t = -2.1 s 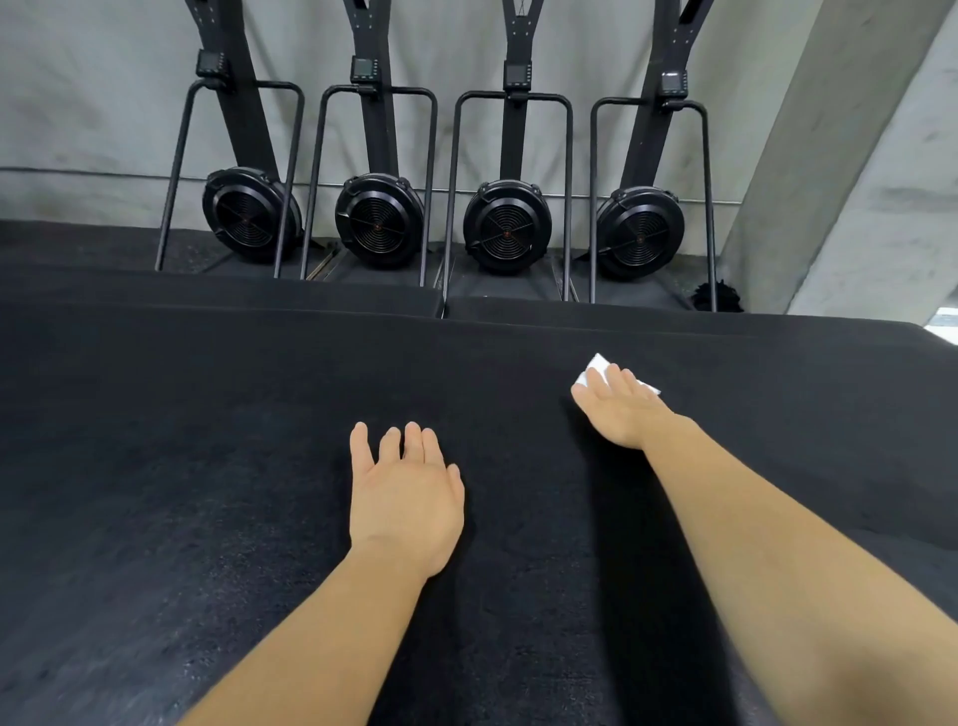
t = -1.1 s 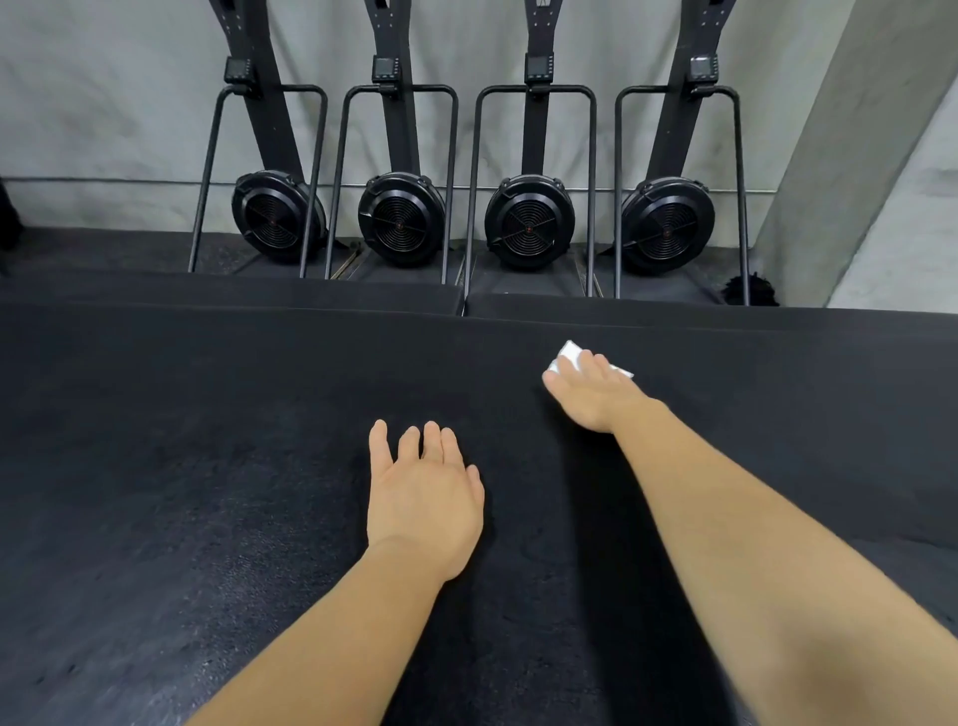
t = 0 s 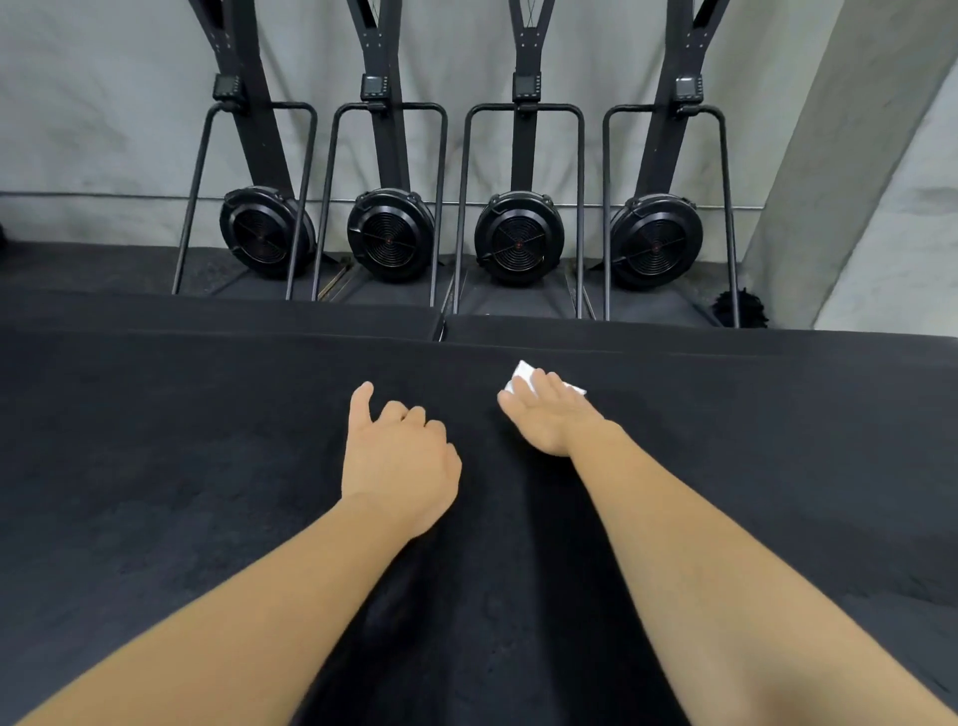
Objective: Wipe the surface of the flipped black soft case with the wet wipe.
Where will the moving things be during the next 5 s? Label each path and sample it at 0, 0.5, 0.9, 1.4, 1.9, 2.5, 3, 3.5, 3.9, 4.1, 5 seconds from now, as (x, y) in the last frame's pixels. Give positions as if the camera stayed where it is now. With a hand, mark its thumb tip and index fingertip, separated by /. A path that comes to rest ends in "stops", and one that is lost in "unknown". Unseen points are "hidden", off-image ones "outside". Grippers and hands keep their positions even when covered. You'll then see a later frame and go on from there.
white wet wipe: (537, 386) (627, 378) (490, 367) (644, 361) (504, 354) (616, 356) (529, 377) (631, 366) (726, 364) (690, 373) (734, 375)
left hand: (447, 435)/(423, 460) (465, 415)/(441, 384) (464, 416)/(443, 385) (464, 419)/(442, 383) (464, 417)/(443, 384) (464, 419)/(443, 383) (466, 418)/(441, 388) (546, 416)/(515, 413) (545, 422)/(517, 392) (546, 421)/(516, 397) (545, 420)/(518, 401)
right hand: (508, 397)/(515, 392) (579, 376)/(608, 369) (448, 372)/(474, 358) (621, 363)/(624, 373) (462, 350)/(490, 349) (586, 359)/(593, 361) (480, 383)/(513, 368) (603, 371)/(606, 368) (693, 364)/(705, 356) (651, 372)/(671, 365) (707, 379)/(707, 380)

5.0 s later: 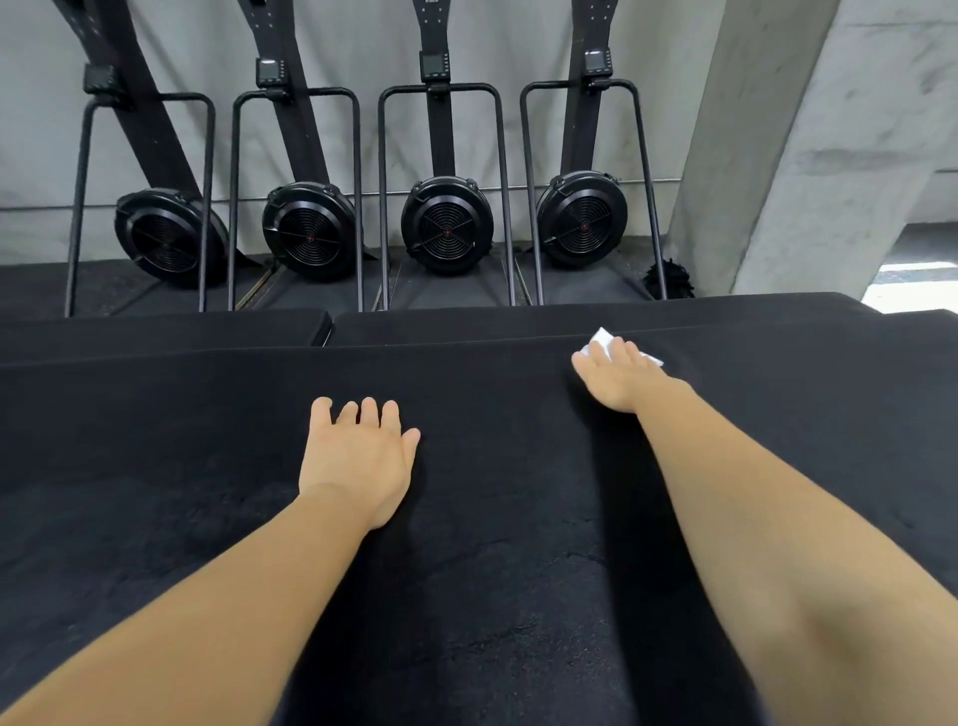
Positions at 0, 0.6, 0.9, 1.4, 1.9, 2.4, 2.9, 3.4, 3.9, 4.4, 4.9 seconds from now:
white wet wipe: (615, 353) (471, 418) (539, 397) (617, 391) (471, 445) (650, 409) (476, 475) (539, 465) (637, 464) (462, 523) (654, 454)
left hand: (407, 424)/(386, 405) (392, 433)/(385, 425) (402, 424)/(386, 414) (405, 422)/(384, 420) (395, 435)/(383, 434) (394, 423)/(382, 418) (353, 454)/(345, 440) (342, 527)/(324, 479) (344, 531)/(326, 488) (345, 532)/(328, 515) (350, 530)/(330, 479)
right hand: (587, 360)/(593, 360) (418, 433)/(449, 404) (505, 407)/(519, 406) (567, 396)/(599, 384) (424, 462)/(449, 426) (629, 421)/(634, 414) (406, 501)/(452, 457) (499, 482)/(511, 460) (572, 471)/(610, 452) (398, 552)/(440, 487) (610, 461)/(623, 447)

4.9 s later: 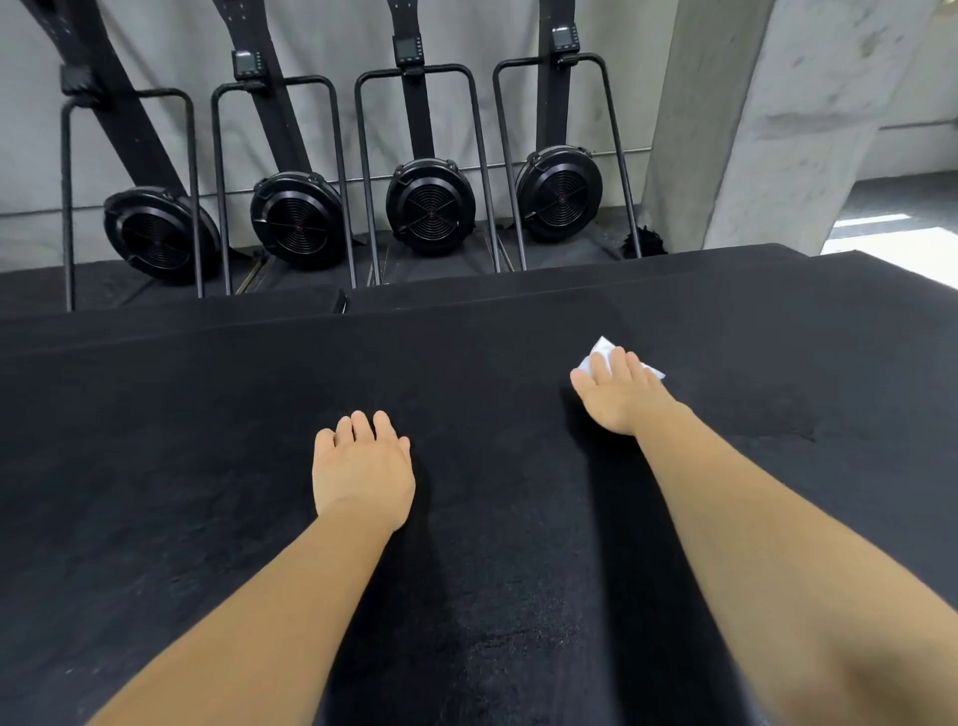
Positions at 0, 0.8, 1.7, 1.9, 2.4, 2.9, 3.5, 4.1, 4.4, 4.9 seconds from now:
white wet wipe: (617, 368) (524, 429) (487, 480) (484, 483) (670, 435) (525, 513) (638, 443) (578, 523) (497, 566) (668, 470)
left hand: (396, 435)/(374, 404) (393, 432)/(373, 405) (383, 456)/(370, 453) (380, 490)/(372, 476) (420, 535)/(403, 494) (415, 542)/(406, 506) (419, 537)/(403, 491) (417, 537)/(402, 500) (406, 552)/(400, 503) (409, 538)/(400, 488)
right hand: (584, 374)/(595, 368) (488, 446)/(502, 429) (426, 515)/(468, 456) (440, 514)/(460, 461) (630, 447)/(644, 434) (456, 546)/(494, 493) (603, 458)/(607, 435) (508, 551)/(545, 503) (443, 608)/(464, 531) (636, 491)/(634, 472)

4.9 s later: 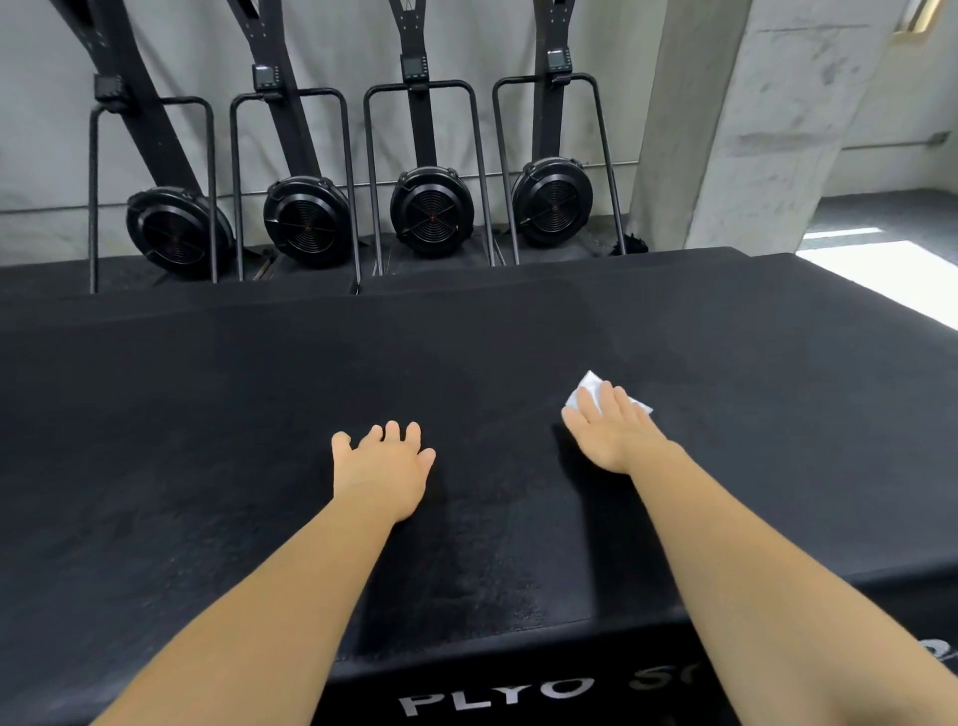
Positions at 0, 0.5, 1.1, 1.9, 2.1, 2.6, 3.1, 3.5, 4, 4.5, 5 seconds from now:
white wet wipe: (603, 401) (527, 457) (614, 441) (495, 502) (507, 491) (643, 465) (497, 533) (643, 490) (577, 527) (582, 544) (627, 537)
left hand: (413, 444)/(406, 415) (414, 443)/(406, 417) (411, 442)/(405, 416) (406, 459)/(397, 454) (424, 468)/(404, 471) (432, 490)/(426, 465) (432, 491)/(427, 467) (432, 490)/(425, 464) (433, 491)/(422, 474) (429, 489)/(422, 476) (427, 488)/(418, 483)
right hand: (578, 413)/(581, 407) (475, 476)/(503, 452) (580, 456)/(586, 444) (435, 543)/(473, 480) (465, 527)/(482, 473) (593, 485)/(613, 461) (447, 571)/(471, 507) (603, 513)/(610, 501) (506, 558)/(545, 512) (540, 582)/(555, 562) (563, 571)/(596, 536)

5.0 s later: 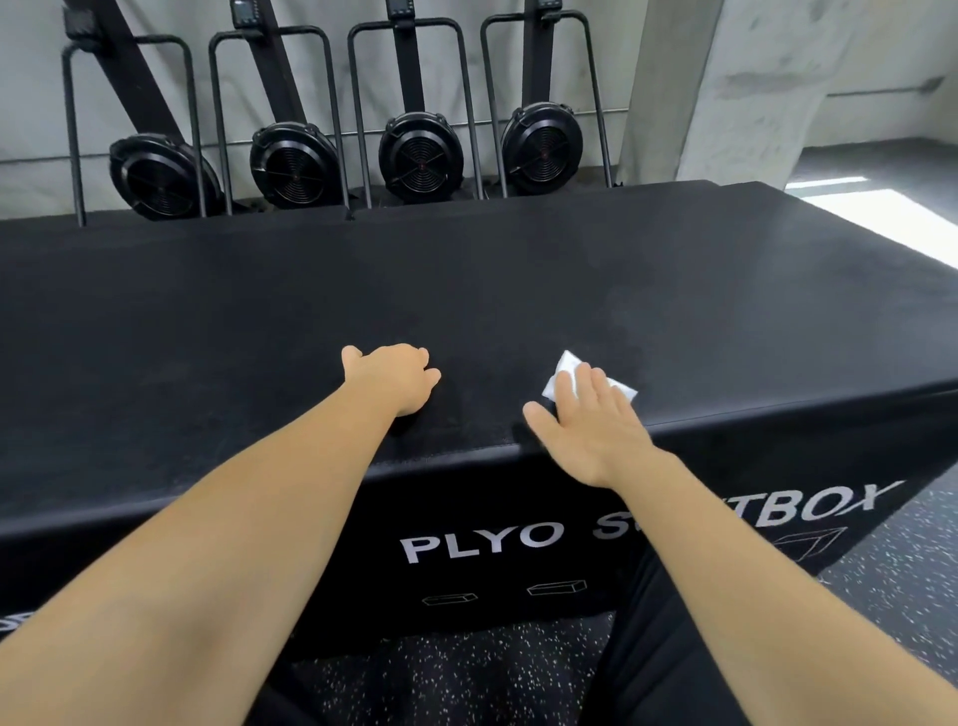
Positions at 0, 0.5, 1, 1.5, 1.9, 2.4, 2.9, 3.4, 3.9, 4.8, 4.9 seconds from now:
white wet wipe: (585, 385) (487, 422) (619, 395) (499, 423) (667, 387) (663, 386) (634, 374) (697, 351) (574, 364) (594, 347) (573, 348)
left hand: (422, 360)/(414, 364) (435, 364)/(431, 351) (457, 373)/(450, 357) (458, 367)/(452, 379) (510, 365)/(496, 351) (516, 365)/(501, 346) stops
right hand: (533, 406)/(563, 392) (453, 455)/(462, 402) (575, 420)/(593, 382) (462, 458)/(475, 402) (639, 408)/(638, 377) (611, 404)/(635, 381) (619, 384)/(605, 372) (657, 358)/(672, 353) (558, 380)/(549, 363) (552, 358)/(571, 339) (536, 362)/(550, 331)

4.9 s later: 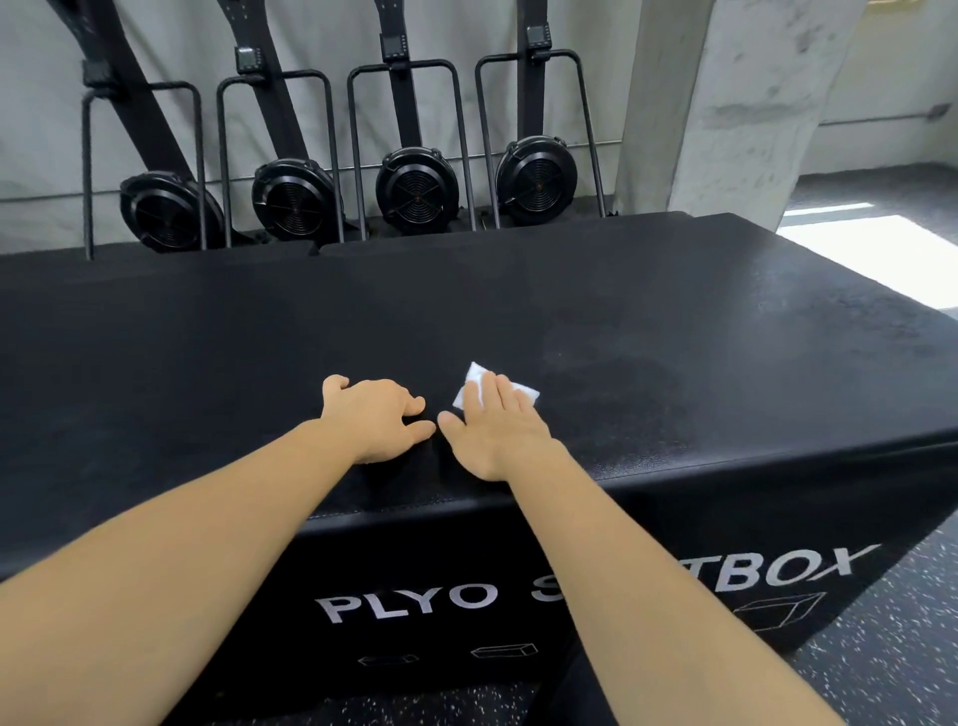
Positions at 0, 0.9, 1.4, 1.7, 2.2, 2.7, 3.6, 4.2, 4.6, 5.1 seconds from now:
white wet wipe: (493, 394) (558, 364) (548, 356) (611, 325) (492, 360) (597, 314) (513, 350) (601, 303) (490, 326) (596, 296)
left hand: (431, 415)/(423, 397) (432, 415)/(424, 401) (453, 376)/(433, 340) (456, 383)/(434, 348) (451, 381)/(436, 346) (456, 384)/(435, 349) (459, 381)/(436, 357) (459, 384)/(434, 366) (470, 382)/(432, 377) (497, 379)/(435, 369)
right hand: (446, 410)/(473, 375) (504, 374)/(545, 355) (514, 367)/(528, 358) (579, 332)/(598, 324) (451, 369)/(477, 351) (584, 318)/(586, 318) (493, 359)/(494, 347) (562, 312)/(586, 303) (462, 341)/(471, 318) (575, 306)/(574, 295)

